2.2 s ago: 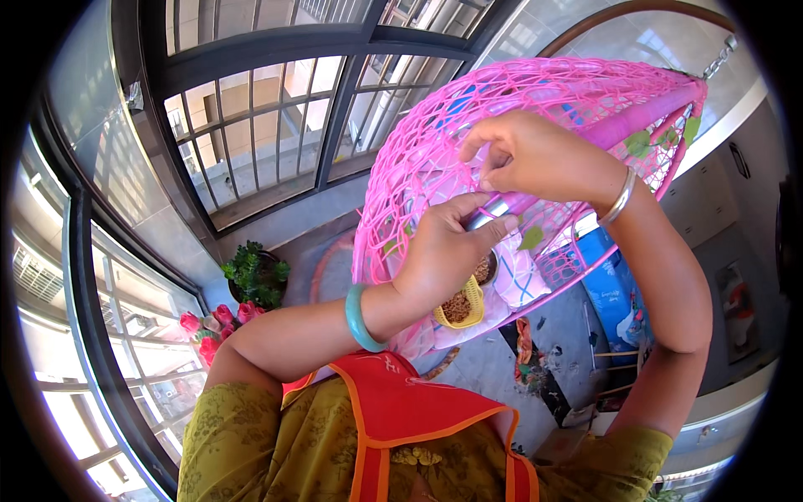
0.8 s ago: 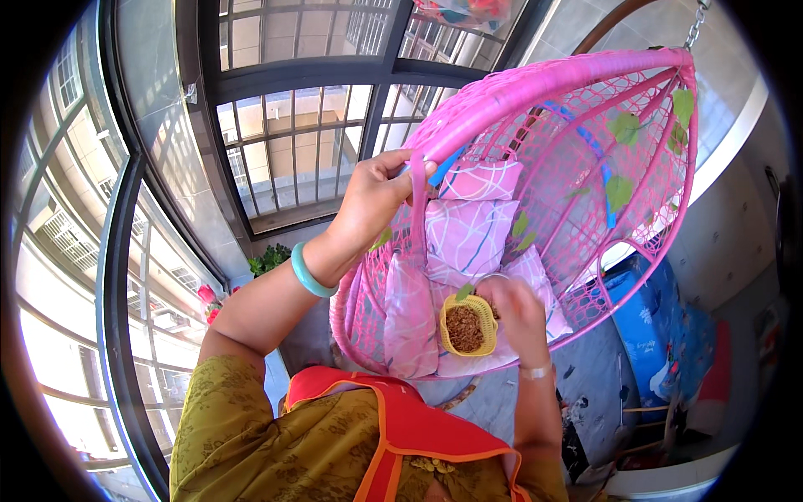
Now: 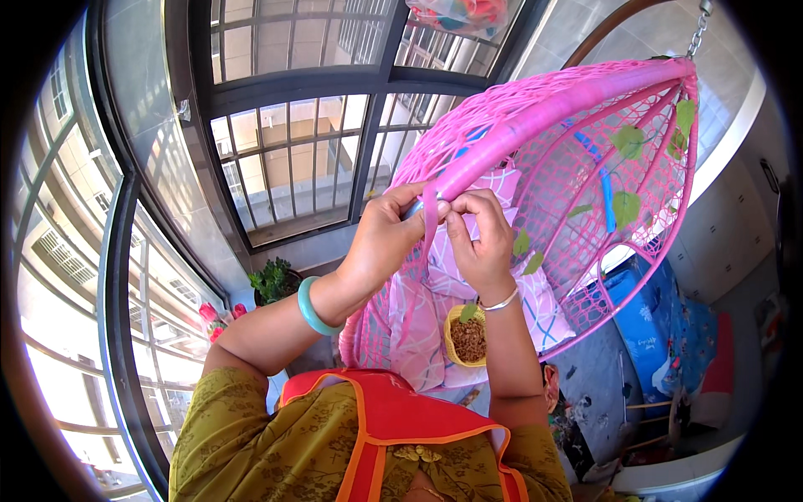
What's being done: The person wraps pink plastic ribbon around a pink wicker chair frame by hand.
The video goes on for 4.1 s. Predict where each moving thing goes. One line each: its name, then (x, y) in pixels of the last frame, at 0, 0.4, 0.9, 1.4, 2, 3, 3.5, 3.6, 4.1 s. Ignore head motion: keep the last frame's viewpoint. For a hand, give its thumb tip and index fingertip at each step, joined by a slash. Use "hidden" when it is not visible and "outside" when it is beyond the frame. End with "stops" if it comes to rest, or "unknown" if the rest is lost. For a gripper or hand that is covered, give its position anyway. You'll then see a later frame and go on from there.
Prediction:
pink plastic ribbon: (430, 216) (428, 216) (433, 218) (446, 211) (455, 211) (431, 217) (434, 214) (434, 209) (446, 202)
pink wicker hanging chair: (533, 207) (531, 207) (530, 209) (493, 189) (459, 174) (533, 197) (540, 202) (538, 204) (511, 186)
left hand: (441, 207)/(445, 195) (432, 208)/(442, 193) (433, 208)/(428, 202) (441, 218)/(439, 199) (443, 228)/(434, 191) (441, 209)/(434, 182) (442, 206)/(427, 185) (442, 206)/(426, 184) (448, 212)/(428, 179)
right hand: (449, 211)/(458, 204) (450, 214)/(458, 205) (451, 215)/(458, 207) (455, 229)/(459, 219) (464, 231)/(466, 223) (446, 215)/(446, 208) (442, 235)/(454, 224) (432, 237)/(445, 229) (453, 219)/(446, 229)

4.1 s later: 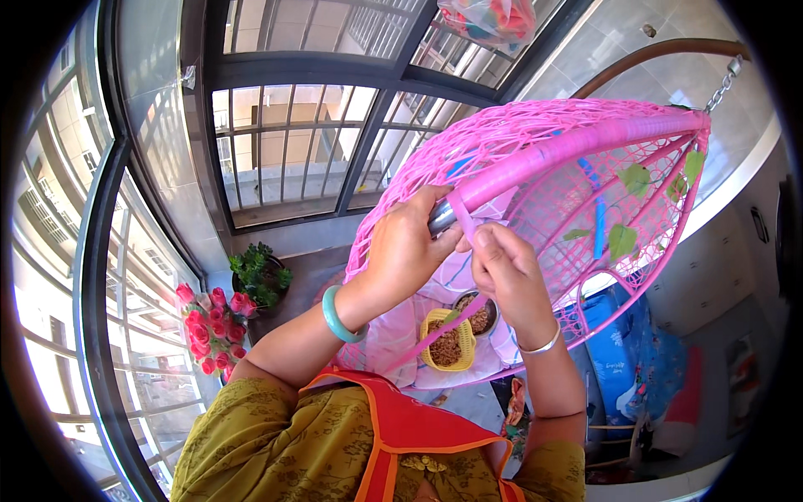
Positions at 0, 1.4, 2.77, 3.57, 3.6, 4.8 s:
pink plastic ribbon: (465, 222) (454, 183) (452, 245) (432, 234) (431, 233) (439, 260)
pink wicker hanging chair: (527, 213) (474, 210) (550, 232) (541, 242) (541, 241) (540, 212)
left hand: (461, 230)/(445, 193) (472, 228)/(448, 202) (441, 240)/(437, 201) (430, 232)/(425, 204) (430, 232)/(426, 204) (429, 235)/(434, 214)
right hand: (472, 241)/(461, 249) (481, 128)/(459, 144) (460, 277)/(447, 276) (448, 250)/(431, 249) (448, 249)/(430, 247) (438, 228)/(430, 217)

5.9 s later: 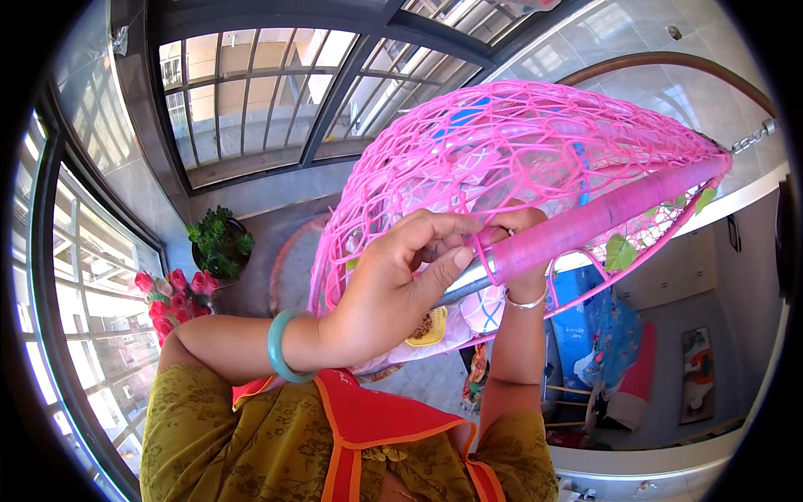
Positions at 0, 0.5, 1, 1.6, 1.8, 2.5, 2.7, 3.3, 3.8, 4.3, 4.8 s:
pink plastic ribbon: (483, 245) (483, 243) (476, 228) (481, 218) (479, 216) (481, 214) (474, 206) (469, 202) (471, 200) (458, 164) (453, 132)
pink wicker hanging chair: (508, 201) (519, 193) (524, 194) (547, 221) (547, 218) (531, 222) (530, 219) (522, 216) (520, 208) (512, 206) (528, 207)
left hand: (467, 257)/(475, 238) (484, 229)/(478, 236) (490, 238)/(480, 249) (481, 219)/(473, 241) (478, 218)/(477, 235) (469, 208)/(488, 220) (467, 188)/(480, 209) (465, 179)/(477, 199) (470, 156)/(480, 176) (478, 107)/(485, 123) (448, 124)/(460, 142)
right hand: (471, 237)/(478, 235) (470, 221)/(482, 218) (465, 216)/(475, 216) (515, 263)/(498, 259) (502, 264)/(493, 258) (515, 277)/(527, 236) (502, 276)/(520, 237) (505, 247)/(512, 232) (504, 238)/(506, 218) (484, 214)/(483, 146) (473, 209)/(482, 154)

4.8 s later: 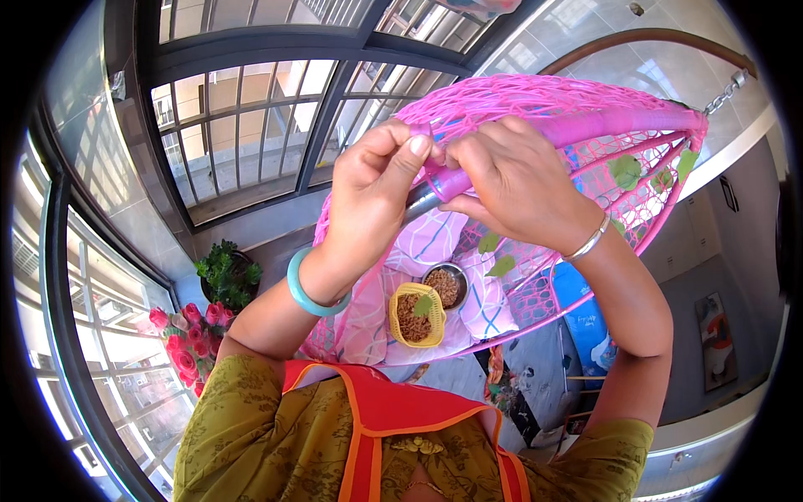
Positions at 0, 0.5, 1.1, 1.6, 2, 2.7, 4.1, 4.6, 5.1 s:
pink plastic ribbon: (429, 144) (421, 182) (448, 208) (463, 221) (480, 201) (445, 286) (451, 258) (446, 270) (422, 259)
pink wicker hanging chair: (512, 201) (508, 202) (518, 206) (513, 205) (520, 212) (520, 212) (547, 233) (535, 241) (528, 228)
left hand: (423, 138)/(436, 153) (424, 207)/(431, 200) (456, 243)/(465, 232) (462, 267)/(470, 256) (457, 264)/(469, 254) (452, 260)/(466, 255) (437, 271)/(432, 226) (420, 276)/(427, 236) (421, 268)/(408, 211)
right hand: (458, 208)/(457, 159) (447, 189)/(459, 148) (452, 204)/(462, 170) (467, 195)/(468, 182) (506, 278)/(500, 264) (458, 464)/(460, 465) (465, 269)/(453, 286) (463, 288)/(448, 290) (437, 267)/(430, 266)

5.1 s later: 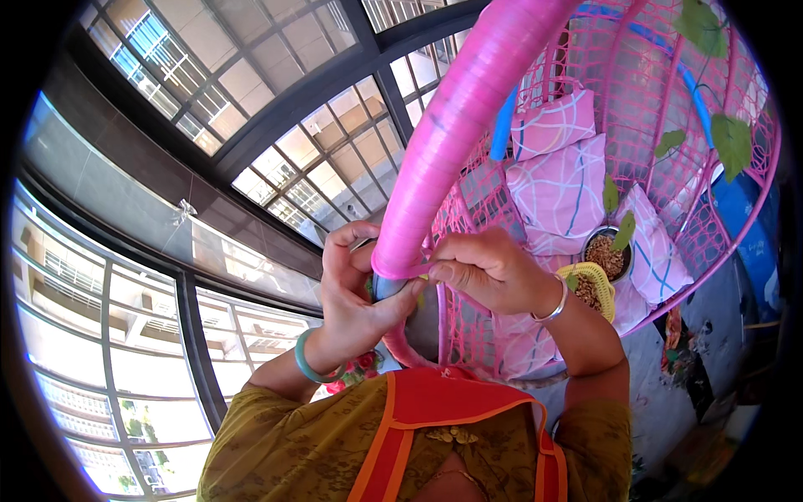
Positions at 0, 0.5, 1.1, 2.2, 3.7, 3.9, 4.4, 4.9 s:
pink plastic ribbon: (412, 272) (434, 266) (451, 267) (472, 255) (463, 244) (461, 243) (450, 245) (453, 246)
pink wicker hanging chair: (571, 176) (507, 148) (469, 155) (485, 152) (492, 150) (492, 150) (511, 150) (513, 151)
left hand: (420, 281)/(375, 226) (418, 296)/(408, 263) (406, 287)/(407, 266) (425, 269)/(430, 255) (429, 257)/(433, 230) (426, 255)/(434, 231) (413, 246)/(429, 230) (425, 243)/(441, 251)
right hand: (432, 278)/(434, 275) (437, 261)/(427, 255) (452, 257)/(450, 258) (471, 248)/(471, 240) (476, 249)/(466, 232) (474, 247)/(463, 233) (465, 239)/(463, 226) (454, 229)/(466, 218)

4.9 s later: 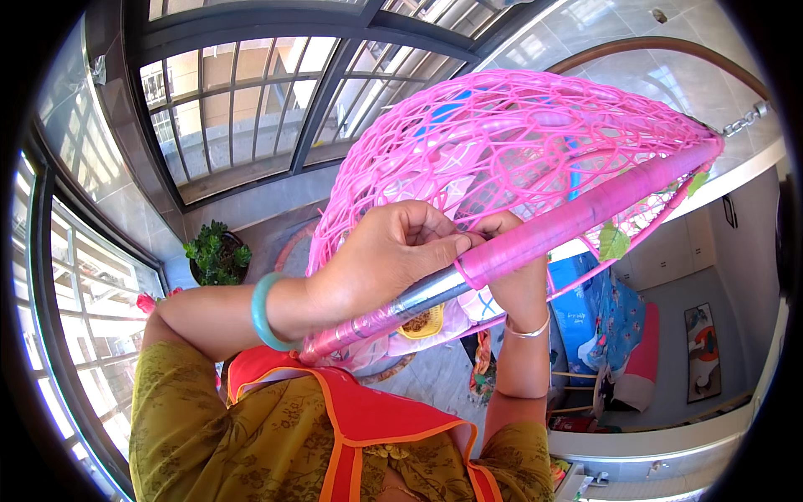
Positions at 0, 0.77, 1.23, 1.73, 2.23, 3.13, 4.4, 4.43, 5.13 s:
pink plastic ribbon: (467, 257) (468, 232) (528, 183) (617, 393) (455, 313) (468, 311) (478, 318) (475, 316) (444, 291)
pink wicker hanging chair: (496, 198) (500, 199) (492, 214) (504, 210) (529, 215) (520, 215) (531, 215) (534, 214) (551, 220)
left hand: (468, 251)/(460, 258) (456, 247)/(459, 243) (464, 262)/(465, 247) (457, 263)/(459, 253) (452, 281)/(460, 276) (454, 297)/(458, 290) (445, 309)/(458, 262) (445, 309)/(457, 263) (436, 299)/(439, 242)
right hand: (458, 242)/(470, 237) (529, 255)/(520, 229) (589, 76)/(567, 32) (689, 443)/(703, 439) (506, 431)/(501, 435) (479, 328)/(458, 341) (487, 357)/(478, 353) (486, 355)/(478, 350) (460, 296)/(456, 290)

